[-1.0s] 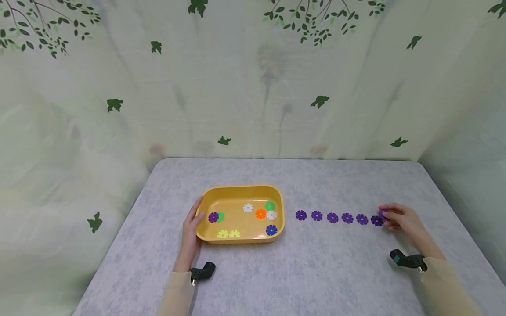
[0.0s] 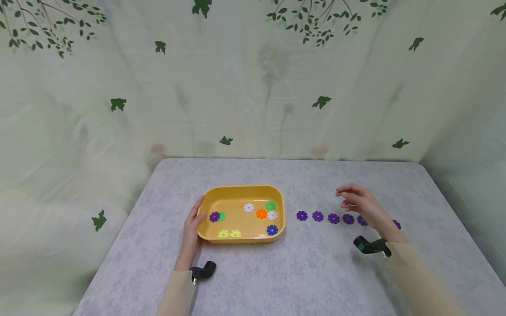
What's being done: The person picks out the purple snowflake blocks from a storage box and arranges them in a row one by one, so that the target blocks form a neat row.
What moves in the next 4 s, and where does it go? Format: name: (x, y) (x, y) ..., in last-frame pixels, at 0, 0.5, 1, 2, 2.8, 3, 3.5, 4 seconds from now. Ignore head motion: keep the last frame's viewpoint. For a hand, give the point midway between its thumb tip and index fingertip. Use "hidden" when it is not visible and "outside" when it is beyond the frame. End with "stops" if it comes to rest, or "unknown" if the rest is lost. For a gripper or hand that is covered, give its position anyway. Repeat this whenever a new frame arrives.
purple snowflake block: (214, 217) (214, 217) (214, 217) (218, 217) (230, 214) (233, 207) (263, 193) (319, 197)
green snowflake block: (221, 217) (221, 217) (221, 217) (224, 215) (229, 217) stops
right hand: (330, 192) (253, 195) (217, 204) (207, 212) (218, 212) (223, 206) (254, 191) (310, 193)

